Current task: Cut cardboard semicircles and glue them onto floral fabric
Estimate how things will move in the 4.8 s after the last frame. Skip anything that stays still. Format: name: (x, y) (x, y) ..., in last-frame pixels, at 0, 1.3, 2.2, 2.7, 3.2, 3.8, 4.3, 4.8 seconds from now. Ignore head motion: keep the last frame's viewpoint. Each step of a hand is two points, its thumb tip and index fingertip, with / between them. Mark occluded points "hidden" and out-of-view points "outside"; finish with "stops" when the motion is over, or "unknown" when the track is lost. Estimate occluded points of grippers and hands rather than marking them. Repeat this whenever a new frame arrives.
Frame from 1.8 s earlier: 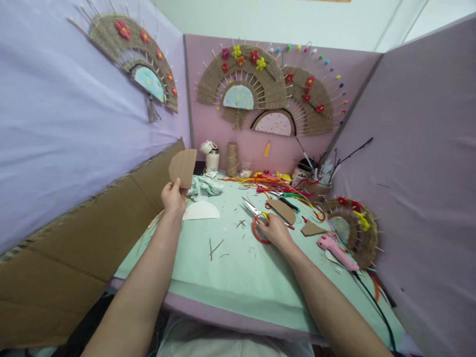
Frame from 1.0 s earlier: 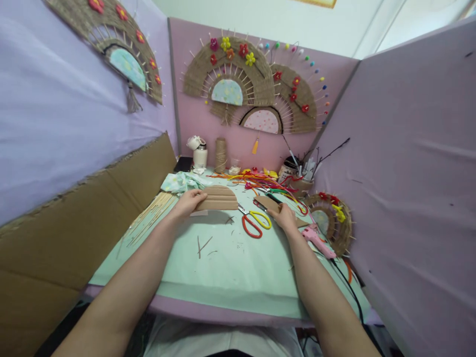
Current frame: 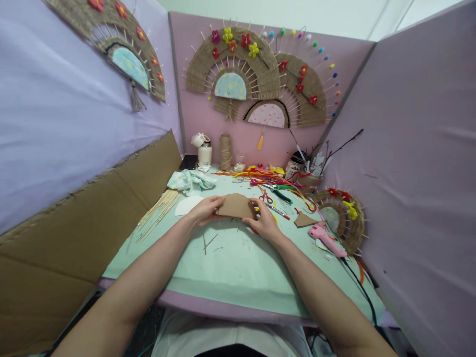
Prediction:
red and yellow handled scissors: (257, 210) (257, 210) (256, 214) (268, 209) (302, 191) (324, 194) (344, 204) (326, 202)
brown cardboard semicircle: (231, 209) (233, 219) (213, 197) (249, 219) (266, 225) (288, 233) (306, 246) (248, 218)
brown cardboard semicircle: (237, 205) (234, 217) (214, 195) (250, 219) (268, 225) (289, 232) (308, 245) (250, 218)
thin cardboard scraps: (207, 242) (207, 242) (207, 242) (207, 242) (207, 242) (273, 254) hidden hidden
left hand: (229, 199)/(228, 200) (232, 226)/(231, 219) (211, 206)/(205, 203) (247, 236)/(250, 226) unknown
right hand: (244, 218)/(248, 200) (237, 225)/(238, 210) (258, 221)/(263, 216) (265, 211)/(268, 215) (293, 192)/(296, 193) (308, 191)/(310, 193) (325, 202)/(327, 202) (310, 202)/(309, 200)

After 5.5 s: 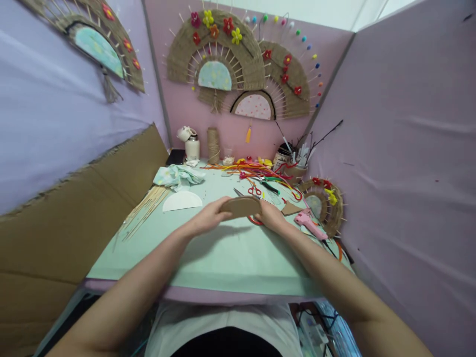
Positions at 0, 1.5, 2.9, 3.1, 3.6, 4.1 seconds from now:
brown cardboard semicircle: (241, 207) (225, 196) (223, 207) stops
brown cardboard semicircle: (241, 205) (225, 195) (223, 205) stops
left hand: (234, 218)/(239, 212) (213, 195)/(213, 188) (215, 210)/(215, 205) stops
right hand: (255, 211)/(257, 209) (232, 197)/(232, 196) (230, 208)/(231, 204) (229, 209)/(230, 204) (231, 205)/(227, 203) (235, 211)/(234, 210)

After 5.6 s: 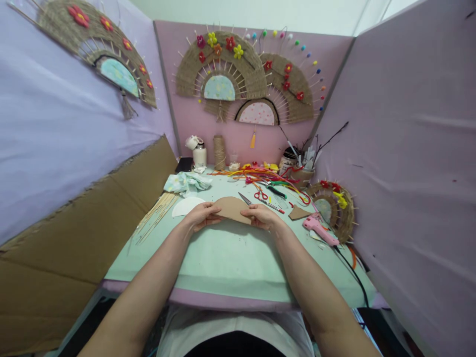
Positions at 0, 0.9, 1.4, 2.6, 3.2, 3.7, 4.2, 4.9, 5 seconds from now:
brown cardboard semicircle: (232, 209) (225, 199) (234, 203) (232, 203) (219, 196) stops
brown cardboard semicircle: (232, 208) (225, 197) (234, 201) (233, 201) (219, 195) stops
right hand: (238, 213)/(244, 212) (232, 210)/(235, 202) (235, 211)/(232, 201) (234, 211)/(234, 200) (235, 205)/(236, 203) (226, 217)/(232, 211) (228, 211)/(233, 209) stops

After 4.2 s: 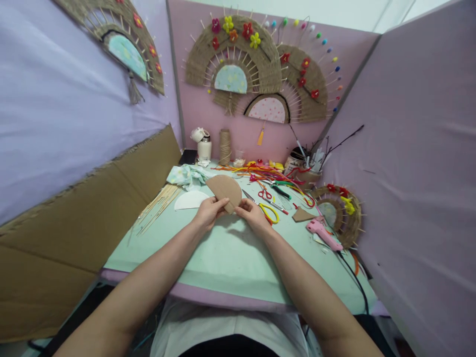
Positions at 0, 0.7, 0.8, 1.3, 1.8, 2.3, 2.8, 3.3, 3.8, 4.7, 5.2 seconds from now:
red and yellow handled scissors: (266, 210) (266, 210) (266, 210) (266, 210) (258, 208) (256, 206) (241, 207) (235, 212) (237, 214) (237, 215) (242, 215)
brown cardboard semicircle: (225, 191) (229, 192) (227, 194) (226, 198) (209, 186) (204, 183) (201, 180) (202, 182) (205, 183) (204, 183) (211, 186)
brown cardboard semicircle: (225, 190) (229, 191) (227, 193) (226, 196) (209, 185) (204, 182) (201, 179) (202, 180) (205, 180) (204, 181) (211, 184)
left hand: (230, 198)/(229, 198) (234, 201)/(231, 196) (231, 198)/(230, 194) (231, 201)/(228, 195) (210, 186)/(207, 182) (205, 182)/(202, 178) (202, 182)/(198, 177) (204, 182)/(199, 178) (207, 184)/(202, 180) (207, 184)/(201, 180) (214, 187)/(209, 183)
right hand: (234, 208)/(237, 206) (237, 204)/(238, 206) (236, 206)/(238, 208) (236, 207)/(239, 209) (258, 210)/(263, 208) (259, 211)/(260, 213) (231, 211)/(236, 206) (225, 221)/(229, 208) (227, 215)/(236, 218) (229, 214)/(239, 219) (232, 211)/(241, 220)

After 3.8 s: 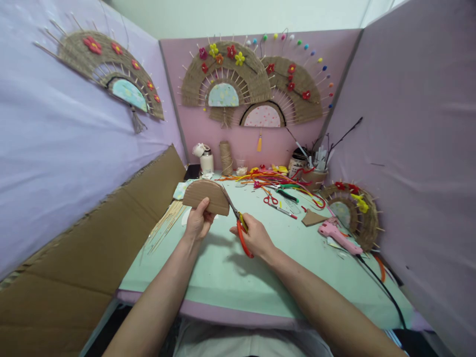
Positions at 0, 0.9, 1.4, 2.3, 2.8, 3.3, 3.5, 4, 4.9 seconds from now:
red and yellow handled scissors: (241, 225) (241, 226) (246, 226) (249, 223) (253, 220) (255, 225) stops
brown cardboard semicircle: (207, 196) (206, 197) (213, 199) (217, 204) (217, 206) (221, 209) (222, 210) stops
brown cardboard semicircle: (207, 194) (206, 195) (213, 197) (217, 202) (217, 204) (221, 207) (222, 208) stops
left hand: (209, 198)/(204, 194) (209, 198)/(203, 194) (215, 200)/(211, 196) (219, 205)/(216, 199) (219, 207)/(217, 200) (224, 211)/(221, 203) (225, 212)/(223, 203) stops
right hand: (232, 227)/(241, 228) (233, 225)/(244, 230) (236, 222)/(246, 230) (239, 222)/(250, 229) (246, 224)/(252, 227) (247, 233)/(252, 228) (245, 232)/(255, 229) (244, 234)/(254, 228) (246, 231)/(257, 230)

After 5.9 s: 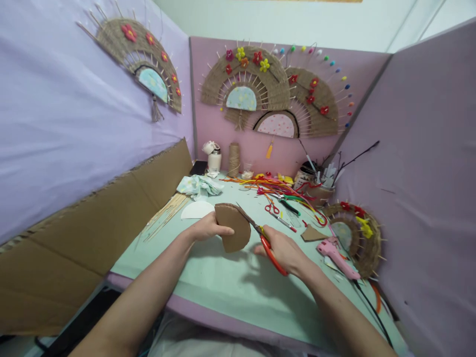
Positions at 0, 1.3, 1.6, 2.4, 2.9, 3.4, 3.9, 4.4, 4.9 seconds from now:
red and yellow handled scissors: (264, 238) (267, 244) (265, 241) (258, 237) (270, 226) (261, 222) stops
brown cardboard semicircle: (234, 226) (239, 238) (237, 238) (241, 244) (245, 230) (231, 199) (241, 211) (241, 238) (237, 236)
brown cardboard semicircle: (234, 224) (239, 236) (237, 236) (241, 242) (245, 228) (231, 197) (241, 209) (241, 235) (237, 233)
left hand: (233, 232)/(237, 218) (237, 249)/(246, 236) (234, 249)/(241, 240) (235, 253)/(244, 245) (242, 239)/(249, 230) (236, 201)/(233, 196) (234, 216)/(235, 202) (236, 242)/(234, 240) (237, 244)/(232, 241)
right hand: (253, 244)/(264, 244) (260, 245)/(278, 248) (262, 246)/(281, 246) (257, 246)/(275, 239) (263, 223)/(278, 233) (268, 220)/(274, 220) (256, 218)/(256, 217) (245, 244)/(247, 231) (241, 249)/(241, 234)

